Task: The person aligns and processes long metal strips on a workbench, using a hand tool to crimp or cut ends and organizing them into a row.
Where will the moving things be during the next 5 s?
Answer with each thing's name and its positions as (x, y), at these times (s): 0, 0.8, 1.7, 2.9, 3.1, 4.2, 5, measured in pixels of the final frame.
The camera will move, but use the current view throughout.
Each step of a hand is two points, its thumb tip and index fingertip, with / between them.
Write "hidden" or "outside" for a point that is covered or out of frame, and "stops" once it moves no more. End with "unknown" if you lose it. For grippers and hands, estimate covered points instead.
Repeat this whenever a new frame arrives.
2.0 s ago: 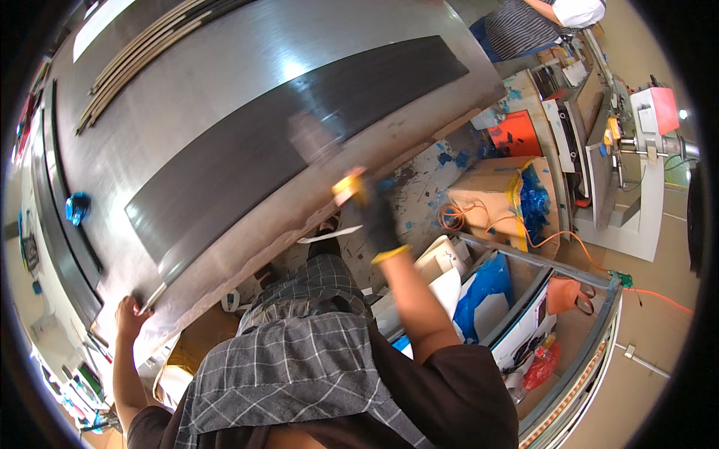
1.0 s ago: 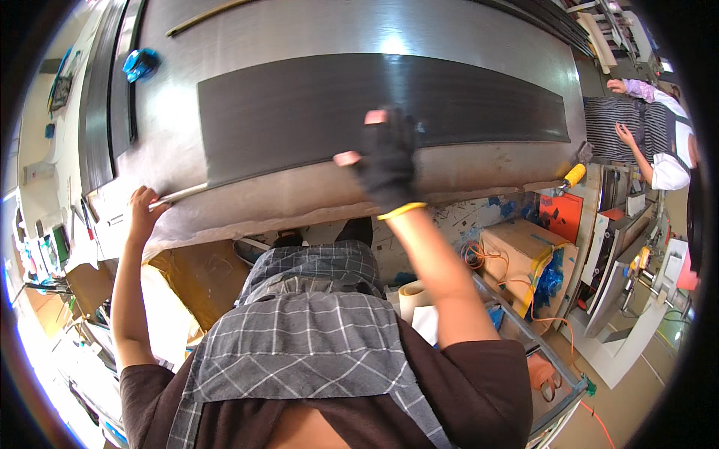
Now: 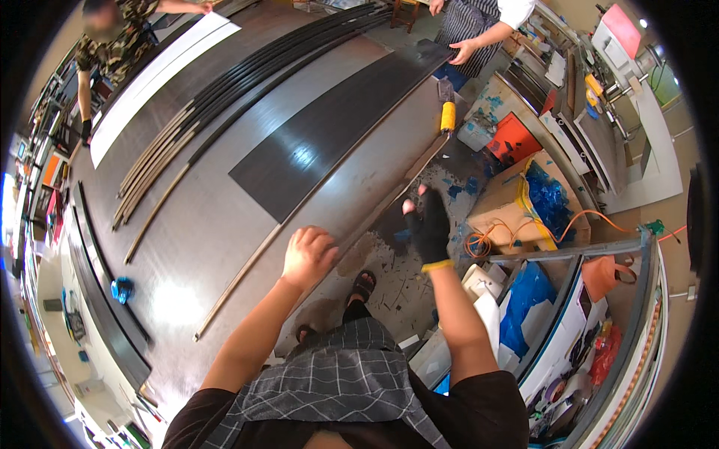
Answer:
tan and black rod: (193, 161) (193, 161) (193, 161) (193, 161) (208, 160) (235, 209) (251, 225)
left hand: (332, 251)/(329, 240) (379, 226)/(370, 199) (387, 239)/(381, 211) (155, 199)/(139, 192) (155, 194)/(140, 187) (199, 295)/(177, 297) (173, 326)/(172, 326)
right hand: (406, 204)/(423, 187) (395, 233)/(396, 237) (357, 261)/(354, 259) (226, 115)/(229, 90) (221, 111)/(228, 90) (290, 189)/(284, 155) (315, 183)/(310, 165)

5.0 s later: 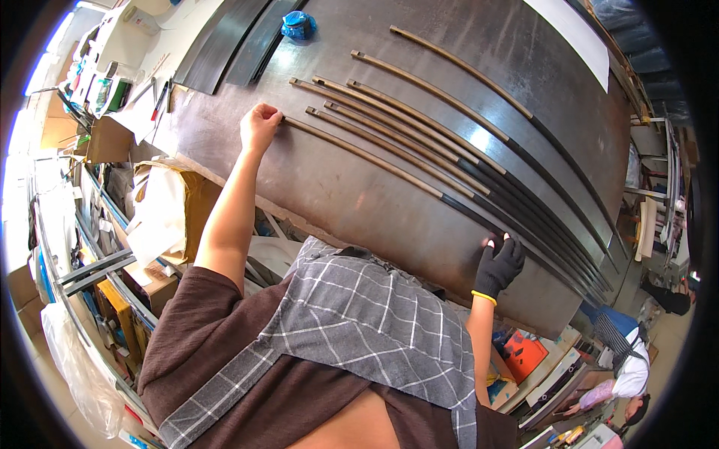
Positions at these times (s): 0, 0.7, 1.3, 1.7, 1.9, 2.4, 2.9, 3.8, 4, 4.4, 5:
tan and black rod: (479, 199) (479, 199) (474, 204) (468, 200) (453, 191) (446, 199) stops
tan and black rod: (494, 195) (494, 195) (494, 195) (494, 195) (494, 195) (494, 195) (494, 195) (471, 193) (465, 191) (450, 192) (451, 194)
left hand: (279, 113)/(277, 109) (273, 121)/(273, 118) (305, 113)/(298, 115) (296, 103)/(289, 103) (280, 100)/(276, 100) (271, 111)/(269, 110) (308, 107)/(303, 98) (296, 100)/(292, 98) (289, 98)/(284, 97) (273, 105)/(269, 104) (295, 80)/(290, 79)
right hand: (492, 241)/(508, 235) (496, 247)/(504, 239) (501, 232)/(513, 223) (495, 226)/(505, 220) (488, 215)/(499, 215) (495, 214)/(497, 223) (502, 212)/(513, 210) (491, 213)/(503, 212) (494, 204)/(501, 209) (484, 202)/(489, 210) (485, 202)/(501, 192)

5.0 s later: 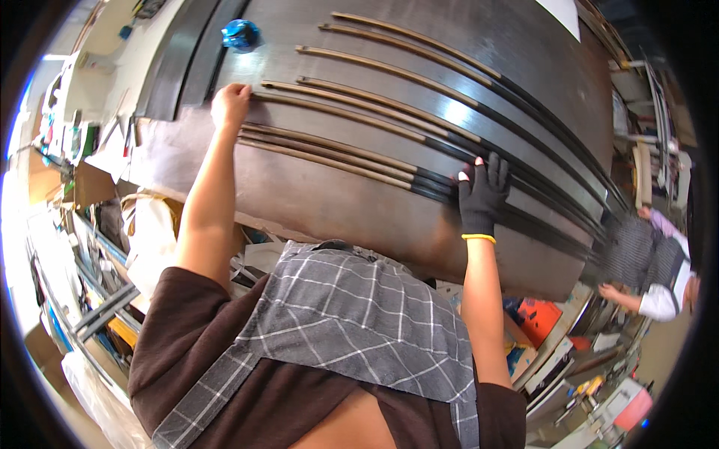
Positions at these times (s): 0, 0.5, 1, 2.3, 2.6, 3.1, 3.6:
tan and black rod: (431, 141) (427, 158) (425, 164) stops
tan and black rod: (454, 137) (454, 137) (454, 137) (430, 150) (425, 154) stops
tan and black rod: (486, 144) (486, 144) (486, 144) (486, 144) (486, 144) (486, 148) (459, 146)
left hand: (246, 89)/(242, 89) (238, 106)/(236, 105) (239, 108)/(236, 108) (240, 97)/(239, 96) (238, 106)/(238, 105) (300, 79)/(294, 78) (267, 84)/(265, 86)
right hand: (463, 174)/(478, 160) (474, 169)/(484, 176) (477, 172)/(484, 176) (481, 165)/(490, 172) (479, 168)/(488, 177) (504, 166)/(515, 160) (495, 169)/(504, 166)

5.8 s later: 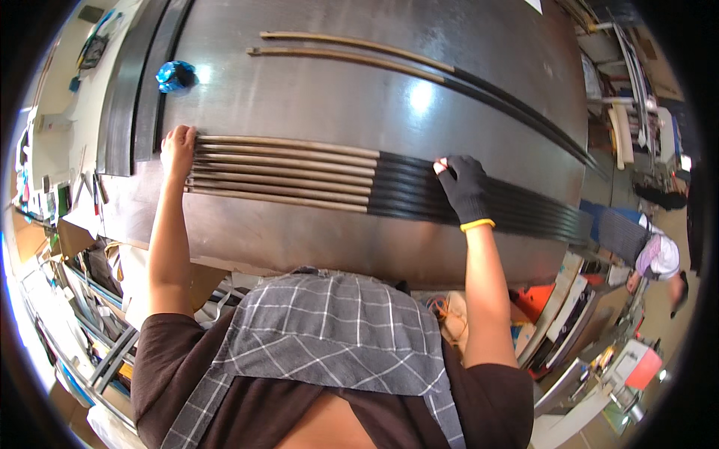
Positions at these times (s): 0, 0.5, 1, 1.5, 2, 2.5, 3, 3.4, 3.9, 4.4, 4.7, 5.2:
tan and black rod: (451, 83) (447, 93) (412, 116) (386, 147) stops
tan and black rod: hidden hidden hidden hidden (585, 134) (585, 134) (458, 89) (452, 107) (452, 121) (411, 130) (391, 135) (388, 137)
left hand: (193, 127)/(189, 129) (247, 58)/(242, 62) (211, 87)/(207, 90) (190, 121)/(187, 123) (192, 126)/(186, 122) (211, 89)/(203, 80) (232, 65)/(227, 57) (250, 77)/(246, 76) (251, 84)/(247, 84) (208, 100)/(206, 101) (191, 112)/(191, 114) (195, 96)/(192, 96)
right hand: (439, 163)/(448, 160) (463, 114)/(478, 106) (458, 128)/(472, 131) (437, 153)/(449, 155) (443, 170)/(461, 161) (456, 109)/(481, 92) (446, 107)/(472, 86) (459, 141)/(484, 121) (480, 138)/(493, 134) (448, 139)/(459, 142) (430, 141)/(442, 143) (444, 127)/(456, 121)

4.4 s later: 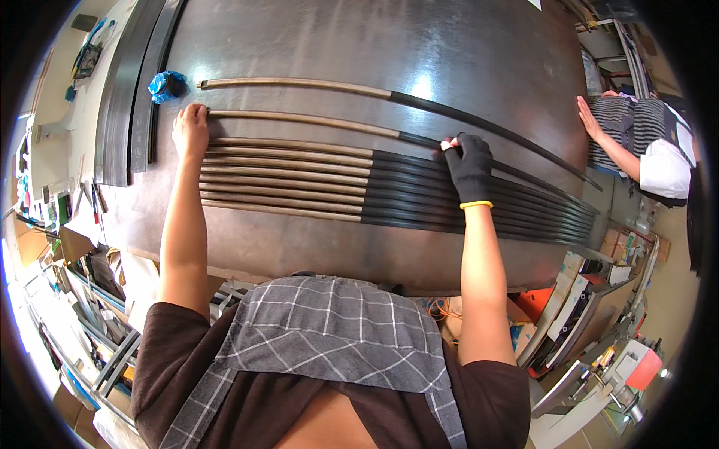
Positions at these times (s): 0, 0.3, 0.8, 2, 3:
tan and black rod: (398, 97) (398, 97) (398, 97) (374, 128) (389, 128)
tan and black rod: (406, 137) (385, 142) stops
left hand: (203, 107)/(201, 109) (187, 119)/(186, 121) (189, 105)/(186, 104) (182, 114)/(179, 112) (235, 176)/(221, 149)
right hand: (445, 143)/(456, 146) (426, 146)/(439, 148) (440, 131)/(452, 125) (422, 144)/(439, 140) (408, 238)/(438, 241)

